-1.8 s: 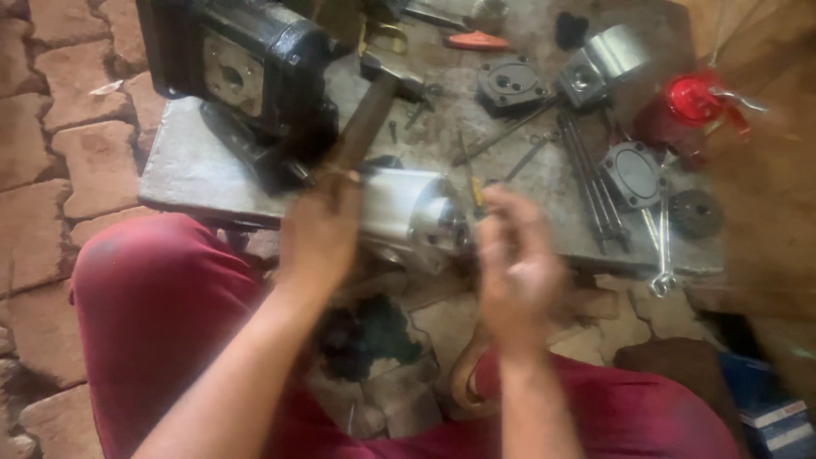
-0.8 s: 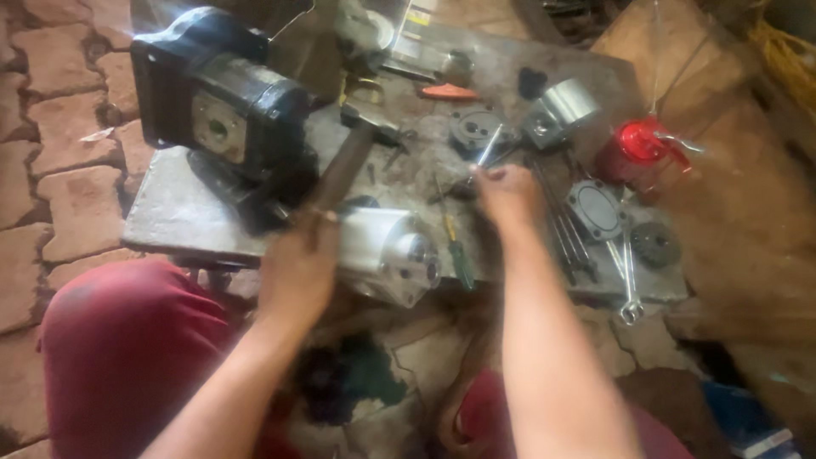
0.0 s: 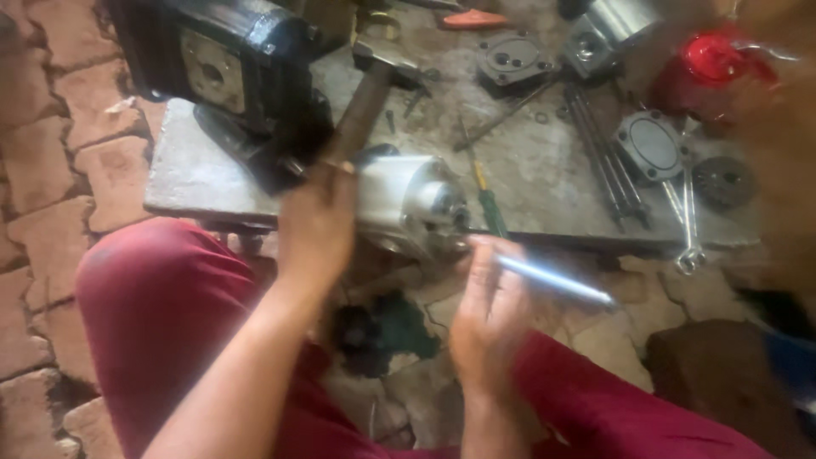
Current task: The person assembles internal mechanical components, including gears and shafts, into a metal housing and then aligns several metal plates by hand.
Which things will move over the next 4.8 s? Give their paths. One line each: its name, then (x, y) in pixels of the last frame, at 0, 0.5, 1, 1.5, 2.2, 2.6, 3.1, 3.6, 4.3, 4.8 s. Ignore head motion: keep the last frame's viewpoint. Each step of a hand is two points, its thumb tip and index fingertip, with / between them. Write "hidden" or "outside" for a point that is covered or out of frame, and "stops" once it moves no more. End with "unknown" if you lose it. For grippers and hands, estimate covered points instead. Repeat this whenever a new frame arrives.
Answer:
silver metal pump housing: (405, 201) (404, 199) (398, 197) (397, 197) (384, 209) (379, 215) (397, 211) (405, 208) stops
steel engine valve with long stem: (529, 270) (580, 248) (527, 192) (526, 171) (546, 301) (544, 287) (479, 271) (563, 280) (538, 249) (610, 286)
left hand: (347, 165)/(344, 172) (348, 166)/(341, 177) (346, 164)/(342, 170) (346, 161)/(343, 168) (370, 141)/(361, 148) (365, 149)/(358, 164) (374, 146)/(364, 157) (376, 139)/(365, 151) stops
right hand: (508, 249)/(489, 238) (526, 211)/(491, 199) (494, 180)/(465, 182) (483, 169)/(462, 178) (505, 257)/(494, 244) (523, 256)/(517, 243) (443, 226)/(441, 224) (492, 204)/(488, 200) (485, 204)/(459, 203) (588, 245)/(539, 229)

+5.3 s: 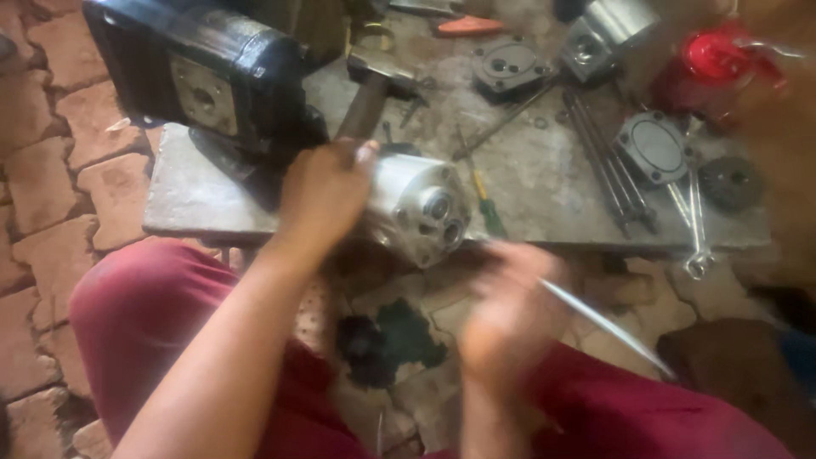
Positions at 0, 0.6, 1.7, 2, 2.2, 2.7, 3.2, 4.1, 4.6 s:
silver metal pump housing: (411, 207) (408, 206) (407, 194) (407, 196) (408, 193) (412, 198) (408, 197) (432, 193) (410, 191)
steel engine valve with long stem: (571, 302) (535, 201) (551, 269) (590, 284) (604, 275) (568, 275) (567, 277) (549, 257) (521, 244)
left hand: (371, 146)/(367, 152) (374, 148)/(370, 155) (366, 138)/(358, 144) (365, 139)/(363, 145) (367, 136)/(359, 142) (372, 139)/(367, 147) (370, 144)/(367, 146) (404, 160)/(375, 165) (370, 170)/(357, 170)
right hand: (519, 259)/(500, 246) (517, 179)/(476, 185) (519, 239)/(485, 239) (549, 235)/(508, 229) (561, 229)/(518, 231) (534, 244)/(518, 232) (523, 234)/(528, 220) (537, 262)/(566, 233) (507, 260)/(541, 220)

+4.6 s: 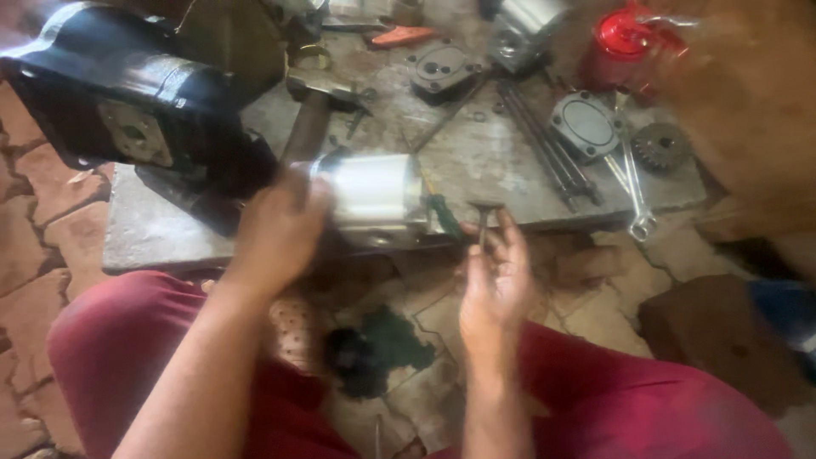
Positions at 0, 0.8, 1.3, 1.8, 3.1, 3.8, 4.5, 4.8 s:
silver metal pump housing: (370, 198) (368, 194) (369, 195) (370, 199) (364, 199) (361, 194) (369, 201) (372, 217)
steel engine valve with long stem: (482, 236) (473, 237) (483, 235) (519, 257) (497, 234) (554, 245) (540, 249) (511, 249)
left hand: (326, 182)/(316, 184) (316, 171)/(306, 150) (314, 172)/(313, 168) (323, 174)/(320, 175) (319, 173)/(311, 166) (317, 175)/(310, 173) (330, 178)/(320, 167) (347, 199)/(315, 169)
right hand: (471, 253)/(498, 211) (450, 251)/(461, 225) (467, 245)/(480, 217) (504, 255)/(510, 205) (460, 209)/(436, 211) (518, 215)/(483, 214) (505, 224)/(479, 221) (484, 225)/(466, 211)

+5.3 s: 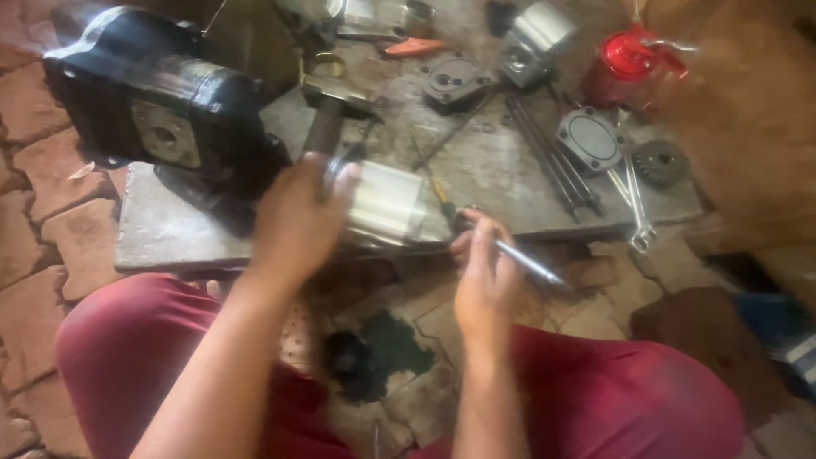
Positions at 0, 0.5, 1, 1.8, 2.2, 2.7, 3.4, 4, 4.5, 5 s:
silver metal pump housing: (380, 204) (380, 203) (384, 203) (356, 186) (359, 192) (369, 216) (380, 241) (321, 327) (358, 384) (355, 363)
steel engine valve with long stem: (513, 252) (536, 212) (490, 155) (465, 171) hidden hidden hidden (396, 193) stops
left hand: (353, 171)/(331, 166) (396, 223)/(334, 168) (416, 249)/(324, 157) (329, 199)/(294, 161) (286, 207)/(331, 182) (299, 230)/(319, 183) (325, 256)/(327, 190) (178, 310)/(277, 282) (316, 330)/(380, 335) (307, 331)/(356, 321)
right hand: (483, 226)/(465, 216) (496, 191)/(473, 189) (463, 151)/(445, 157) (443, 161)/(429, 180) (419, 199)/(423, 176) (444, 201)/(433, 168) (418, 242)/(403, 193) (352, 328)/(330, 264) (360, 393)/(359, 323) (431, 289)/(446, 269)

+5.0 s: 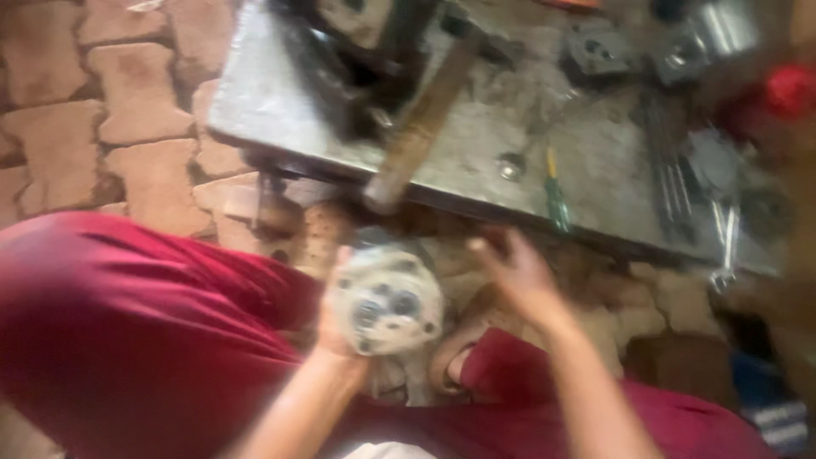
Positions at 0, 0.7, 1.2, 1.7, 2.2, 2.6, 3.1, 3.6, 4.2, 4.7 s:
silver metal pump housing: (386, 300) (349, 282) (359, 274) (376, 275) (385, 279) (386, 280) (389, 276) (408, 269) (408, 264) (413, 265)
steel engine valve with long stem: (525, 143) (525, 143) (525, 143) (525, 143) (525, 143) (525, 143) (525, 143) (604, 259) (457, 280) (545, 309)
dark green rag: hidden (442, 260) (385, 266) (412, 266) (465, 306) hidden hidden hidden hidden hidden
left hand: (344, 253)/(396, 258) (289, 245)/(342, 233) (325, 239)/(372, 233) (320, 245)/(372, 238) (321, 247)/(370, 241) (325, 249)/(376, 244) (328, 249)/(379, 246) (346, 240)/(384, 237) (348, 237)/(387, 240) (350, 238)/(392, 244)
right hand: (478, 248)/(490, 232) (444, 266)/(462, 253) (361, 323)/(384, 292) (382, 321)/(377, 280) (462, 324)/(472, 290) (487, 236)/(507, 213) (521, 160)/(571, 135) (567, 231)/(547, 220) (504, 277)/(500, 277) (457, 271)/(459, 271)

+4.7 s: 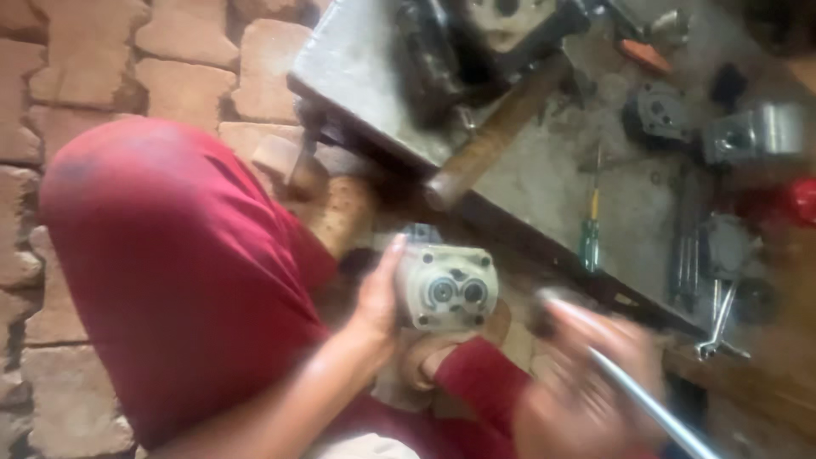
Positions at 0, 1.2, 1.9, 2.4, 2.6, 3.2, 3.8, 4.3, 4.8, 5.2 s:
silver metal pump housing: (446, 287) (458, 288) (473, 298) (474, 310) (471, 310) (465, 306) (450, 327) (437, 338) (439, 323) (429, 316)
steel engine valve with long stem: (625, 380) (592, 389) (560, 390) (646, 370) (584, 351) (685, 402) (592, 404) (599, 325) (580, 205) (600, 207)
left hand: (394, 244)/(427, 260) (405, 243)/(414, 264) (416, 254)/(440, 273) (422, 255)/(446, 273) (420, 259)/(449, 278) (409, 259)/(439, 282) (416, 270)/(445, 290) (402, 279)/(425, 298) (391, 258)/(405, 270) (404, 247)/(416, 262)
right hand: (534, 317)/(527, 316) (597, 377)/(591, 374) (509, 338)/(504, 338) (589, 296)/(575, 298) (537, 312)/(532, 317) (605, 344)/(597, 337) (549, 426)/(579, 355) (583, 334)/(589, 316) (560, 217)/(561, 204) (575, 225)/(582, 213)

